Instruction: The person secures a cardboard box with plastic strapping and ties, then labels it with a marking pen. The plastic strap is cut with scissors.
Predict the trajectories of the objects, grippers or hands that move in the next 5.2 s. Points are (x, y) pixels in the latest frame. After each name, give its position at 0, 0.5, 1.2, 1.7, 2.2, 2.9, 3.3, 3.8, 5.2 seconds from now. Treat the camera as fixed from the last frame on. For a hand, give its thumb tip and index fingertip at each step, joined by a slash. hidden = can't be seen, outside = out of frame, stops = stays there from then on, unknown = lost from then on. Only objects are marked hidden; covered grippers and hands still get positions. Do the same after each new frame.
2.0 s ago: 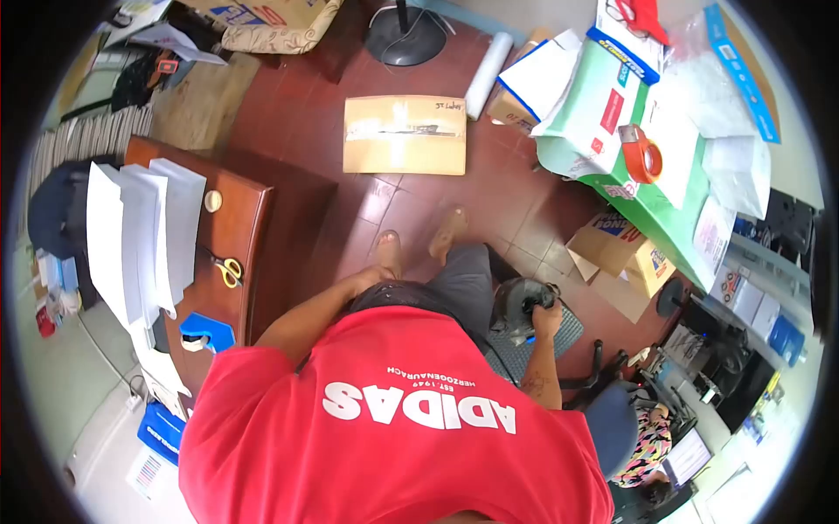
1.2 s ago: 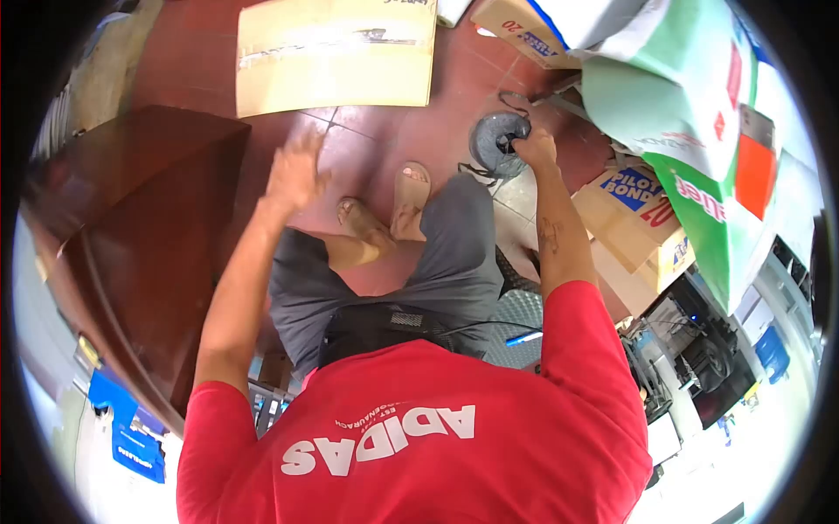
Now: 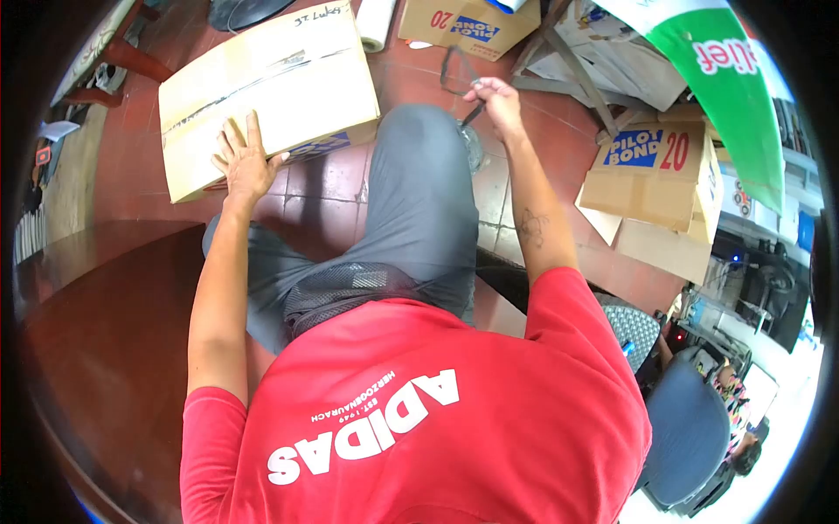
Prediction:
taped cardboard box with handwriting: (267, 100) (267, 100) (267, 100) (263, 99) (264, 116) (267, 129) (267, 129) (266, 135) (248, 142)
length of dark plastic strap: (461, 81) (339, 68) (242, 90) (238, 85) (236, 111) (301, 141) (385, 79) hidden hidden
left hand: (280, 155)/(250, 110) (370, 106)/(330, 33) (140, 167)/(150, 166) (189, 169)/(162, 184) (178, 174)/(154, 173) (323, 246)/(310, 277) (317, 229)/(310, 226) (304, 183)/(332, 183) (271, 194)/(302, 191)
right hand: (474, 85)/(468, 85) (375, 55)/(366, 50) (375, 18)/(385, 18) (326, 19)/outside (335, 52)/(357, 43) (432, 40)/(440, 47) (394, 47)/(413, 41) (366, 38)/(354, 49) (343, 50)/(340, 65)

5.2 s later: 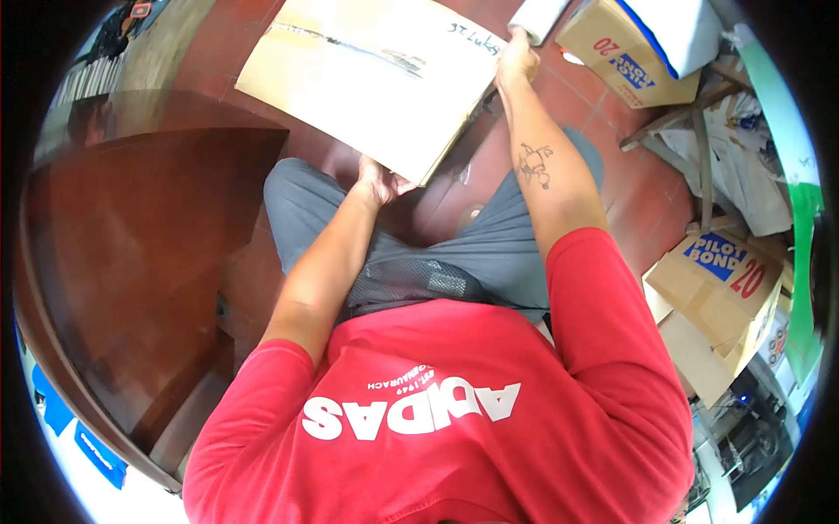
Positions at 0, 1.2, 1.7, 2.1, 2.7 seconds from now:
left hand: (377, 133)/(410, 145) (350, 310)/(332, 289) (339, 316)/(342, 307) (344, 324)/(358, 310) (340, 335)/(334, 327)
right hand: (513, 30)/(502, 42) (500, 291)/(505, 262) (489, 272)/(501, 268) (517, 296)/(534, 287) (501, 277)/(497, 267)

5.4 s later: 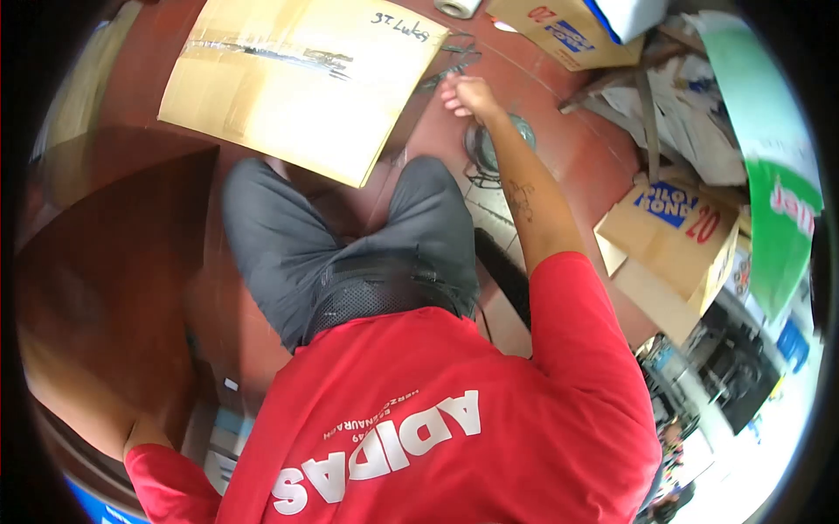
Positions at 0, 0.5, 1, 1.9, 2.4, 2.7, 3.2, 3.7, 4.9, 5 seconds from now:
taped cardboard box with handwriting: (302, 76) (301, 80) (305, 84) (294, 75) (305, 95) (305, 102) (305, 102) (305, 102) (293, 92) (291, 93)
length of dark plastic strap: hidden (457, 40) (457, 40) (457, 40) (457, 40) (453, 45) (436, 50) (402, 22) hidden hidden

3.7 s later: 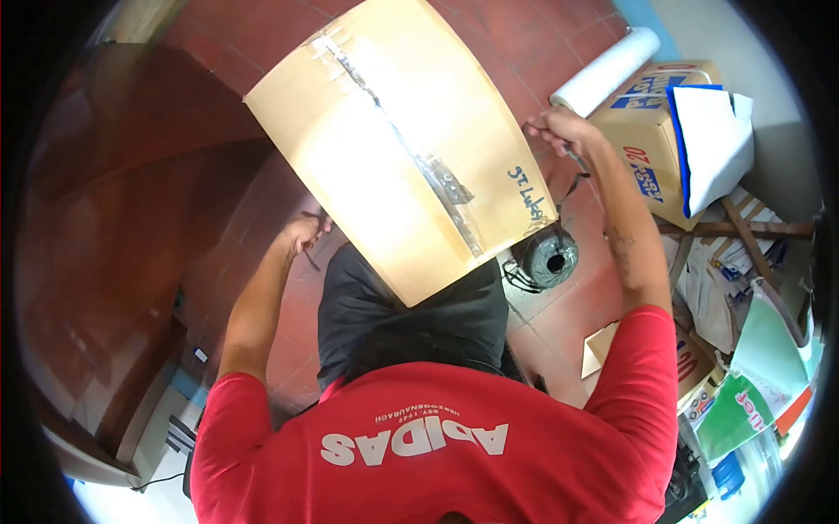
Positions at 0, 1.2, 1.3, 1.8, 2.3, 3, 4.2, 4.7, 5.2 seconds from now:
taped cardboard box with handwriting: (400, 147) (395, 138) (394, 140) (400, 166) (414, 175) (402, 187) (395, 177) stops
length of dark plastic strap: (535, 131) hidden hidden hidden hidden (480, 67) (456, 75) (446, 81) (492, 122)
left hand: (325, 219)/(326, 227) (258, 93)/(283, 86) (262, 91)/(286, 87) (262, 121)/(275, 127) (424, 8)/outside (405, 29)/(382, 25) (321, 206)/(323, 211) (277, 207)/(289, 209) (261, 177)/(278, 164)
right hand: (534, 116)/(536, 129) (451, 36)/(461, 46) (452, 38)/(471, 49) (492, 78)/(496, 83) (501, 89)/(499, 101) (479, 17)/(480, 20) (462, 87)/(465, 81) (465, 88)/(469, 86) (466, 103)/(470, 96)

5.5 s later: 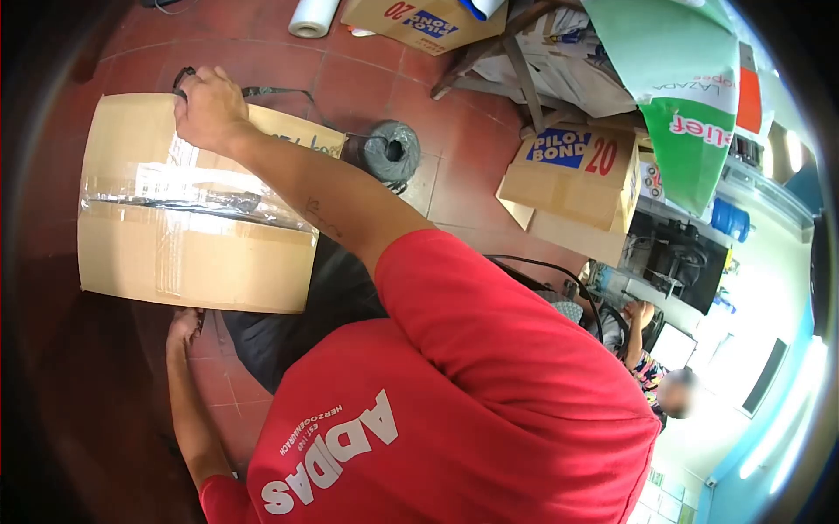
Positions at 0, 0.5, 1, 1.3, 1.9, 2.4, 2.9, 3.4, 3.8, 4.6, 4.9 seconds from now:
length of dark plastic strap: (256, 92) (253, 89) (209, 81) (200, 107) (186, 172) (192, 151) (170, 171) (151, 196) (175, 214) (152, 232) (173, 207)
left hand: (192, 298)/(199, 310) (153, 284)/(159, 283) (135, 375)/(153, 371) (115, 377)/(148, 389) (190, 194)/(204, 200) (205, 191)/(197, 143) (155, 167)/(174, 137) (150, 208)/(159, 193) (163, 230)/(168, 200) (145, 252)/(136, 203) (147, 222)/(147, 211)
right hand: (182, 102)/(187, 91) (182, 106)/(184, 94) (210, 67)/(225, 69) (216, 77)/(245, 73) (117, 125)/(130, 139) (159, 273)/(153, 269) (193, 135)/(193, 110) (139, 116)/(137, 111) (233, 206)/(231, 205) (218, 248)/(220, 256) (261, 196)/(269, 200)

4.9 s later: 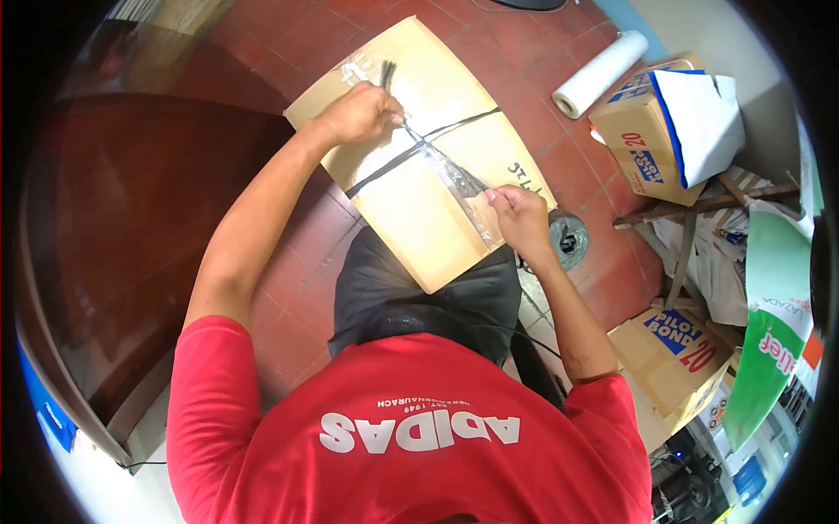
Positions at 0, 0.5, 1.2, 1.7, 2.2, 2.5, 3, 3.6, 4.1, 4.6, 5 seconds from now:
left hand: (392, 130)/(399, 124) (393, 129)/(390, 127) (401, 90)/(410, 108) (409, 135)/(409, 129) (397, 138)/(404, 130) (396, 138)/(403, 132) (402, 112)/(412, 144) (424, 160)/(428, 157) (425, 149)/(425, 150) (418, 125)/(417, 132) (410, 87)/(419, 99)
right hand: (490, 194)/(490, 201) (457, 137)/(464, 152) (419, 142)/(426, 140) (437, 146)/(438, 139) (436, 149)/(438, 145) (440, 148)/(437, 142) (444, 165)/(428, 143) (438, 153)/(430, 142) (443, 145)/(449, 139) (446, 149)/(452, 146) (472, 175)/(478, 180)

